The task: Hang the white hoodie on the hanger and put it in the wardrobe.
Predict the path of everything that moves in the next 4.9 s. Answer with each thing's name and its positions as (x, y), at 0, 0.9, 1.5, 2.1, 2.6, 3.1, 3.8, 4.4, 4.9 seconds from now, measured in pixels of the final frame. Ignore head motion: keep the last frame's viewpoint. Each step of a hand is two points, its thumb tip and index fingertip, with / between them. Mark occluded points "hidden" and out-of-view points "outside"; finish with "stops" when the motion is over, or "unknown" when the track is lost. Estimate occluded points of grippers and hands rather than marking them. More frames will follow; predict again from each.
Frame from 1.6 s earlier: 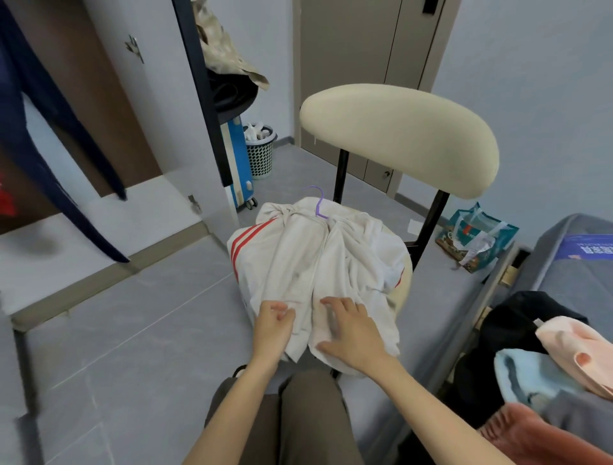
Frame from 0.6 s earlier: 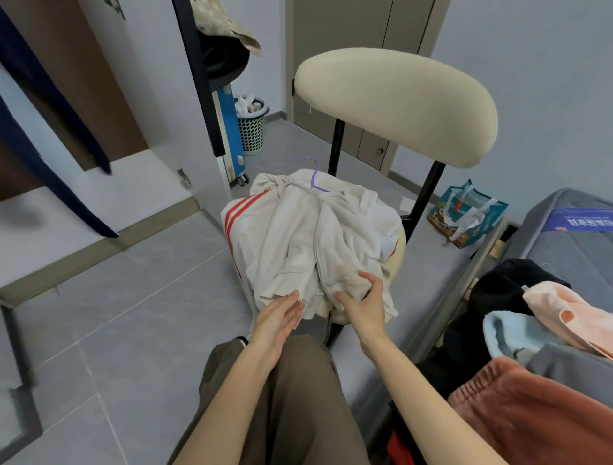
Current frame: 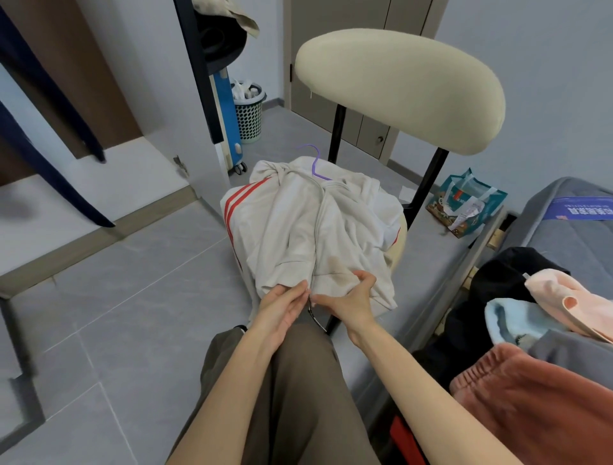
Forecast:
left hand: (305, 284)/(303, 282) (303, 284)/(304, 284) (302, 285)/(302, 286) (305, 285)/(303, 287) (311, 294)/(304, 295) (308, 296)/(299, 302) (307, 292)/(296, 303) (293, 296)/(286, 308) (321, 247)/(304, 258)
right hand: (310, 295)/(349, 275) (322, 290)/(352, 266) (308, 297)/(346, 269) (311, 293)/(346, 265) (316, 296)/(345, 270) (315, 291)/(345, 256) (322, 265)/(310, 263) (326, 237)/(323, 240) (321, 238)/(319, 241)

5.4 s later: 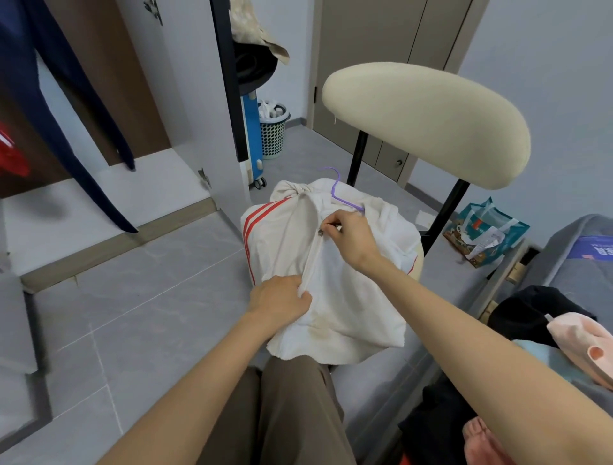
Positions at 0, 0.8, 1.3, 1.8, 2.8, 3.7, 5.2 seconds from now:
white zip hoodie with red stripes: (328, 264) (322, 239) (321, 205) (331, 200) (330, 234) (314, 134) outside
purple plastic hanger: (333, 195) (333, 195) (333, 195) (333, 195) (332, 199) (289, 83) outside
left hand: (308, 288)/(296, 298) (321, 260)/(298, 267) (334, 221)/(321, 246) (339, 214)/(319, 219) (310, 210)/(310, 209) (242, 89)/(243, 99) unknown
right hand: (331, 226)/(325, 230) (345, 197)/(338, 200) (344, 189)/(338, 189) (351, 170)/(348, 171) (341, 201)/(338, 205) (273, 71)/(307, 61) outside

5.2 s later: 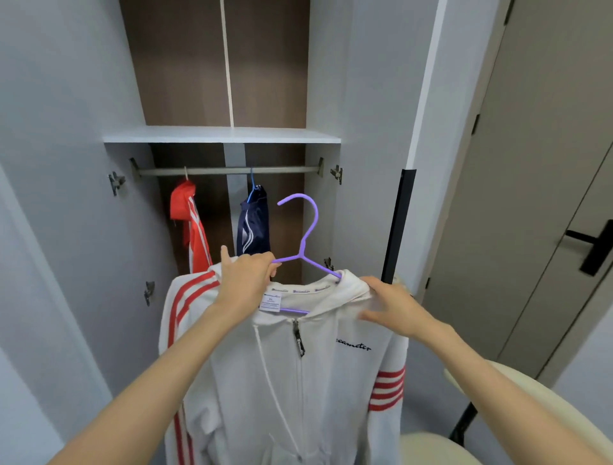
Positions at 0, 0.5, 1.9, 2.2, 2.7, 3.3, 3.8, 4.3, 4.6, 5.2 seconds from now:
white zip hoodie with red stripes: (292, 374) (284, 363) (319, 362) (316, 360) (300, 352) (297, 364) (315, 318) (302, 259) (294, 241) (284, 239)
purple plastic hanger: (302, 254) (288, 247) (311, 258) (303, 248) (335, 263) (297, 248) (314, 234) (294, 199) (289, 189) (288, 188)
left hand: (268, 261)/(267, 275) (255, 256)/(258, 269) (290, 266)/(280, 274) (283, 257)/(272, 266) (308, 260)/(301, 262) (222, 245)/(224, 240) (260, 236)/(263, 225) (245, 203)/(246, 196) (242, 195)/(240, 187) (252, 196)/(251, 191)
right hand: (358, 312)/(354, 289) (356, 296)/(358, 305) (365, 242)/(351, 243) (358, 283)/(359, 279) (342, 275)/(344, 287) (306, 257)/(300, 270) (316, 245)/(317, 252) (294, 207)/(294, 209) (289, 195)/(287, 196) (288, 194)/(284, 193)

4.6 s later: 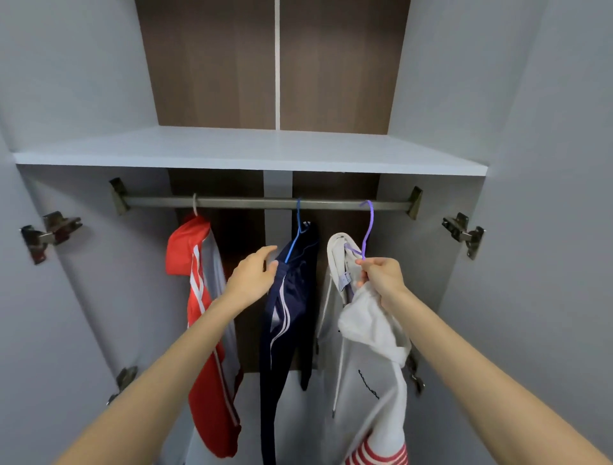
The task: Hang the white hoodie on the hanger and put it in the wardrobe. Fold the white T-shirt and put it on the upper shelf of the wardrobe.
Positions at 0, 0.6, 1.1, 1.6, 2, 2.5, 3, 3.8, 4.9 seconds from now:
white zip hoodie with red stripes: (364, 355) (347, 332) (352, 329) (347, 332) stops
purple plastic hanger: (363, 254) (354, 235) stops
left hand: (275, 261)/(275, 243) (295, 247)/(295, 235) (291, 251)/(294, 249) (285, 243)/(278, 233) (280, 265)/(277, 244) (301, 395)/(303, 355) outside unknown
right hand: (361, 265)/(357, 269) (355, 245)/(348, 245) (353, 243)/(353, 243) (348, 243)/(343, 237) (345, 268)/(337, 259) (385, 418)/(370, 397) outside unknown

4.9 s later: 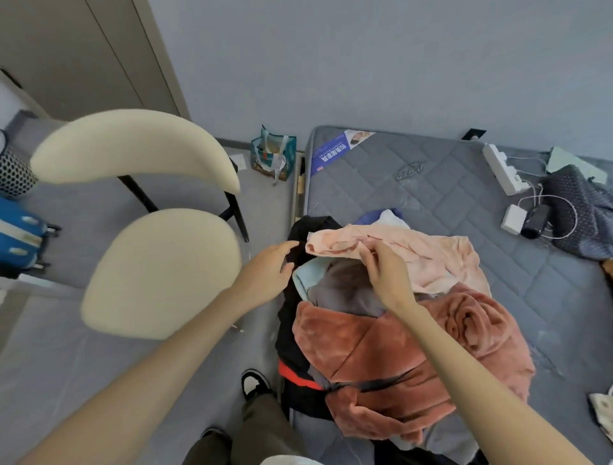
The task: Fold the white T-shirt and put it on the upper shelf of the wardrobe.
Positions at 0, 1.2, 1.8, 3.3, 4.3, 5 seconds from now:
pale pink T-shirt with cartoon print: (412, 257) hidden hidden (39, 272) (145, 291) (168, 312)

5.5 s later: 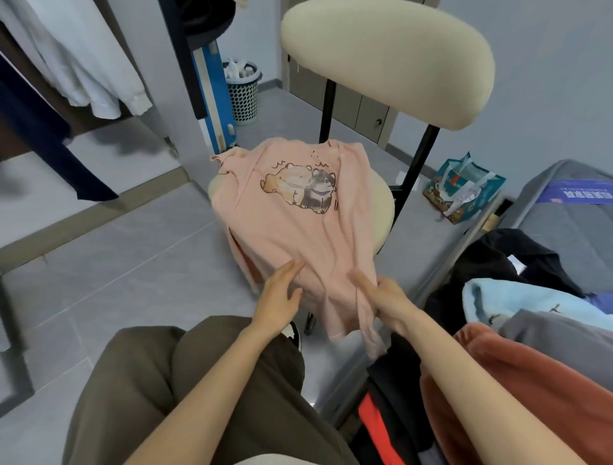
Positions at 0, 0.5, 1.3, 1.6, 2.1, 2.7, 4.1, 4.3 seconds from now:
pale pink T-shirt with cartoon print: (302, 221) (308, 233) (299, 216) (306, 217) (309, 216) (305, 214) stops
left hand: (299, 287)/(302, 260) (293, 289)/(298, 256) (272, 224)/(275, 207) (236, 192)/(218, 178) (214, 167)/(211, 168) (203, 164)/(204, 166) (222, 191)/(227, 185) (208, 194)/(219, 187)
right hand: (350, 271)/(354, 288) (384, 304)/(378, 310) (316, 216)/(309, 204) (287, 199)/(288, 181) (283, 199)/(283, 186) (283, 201)/(286, 189) (253, 154)/(265, 142) (245, 152)/(247, 154)

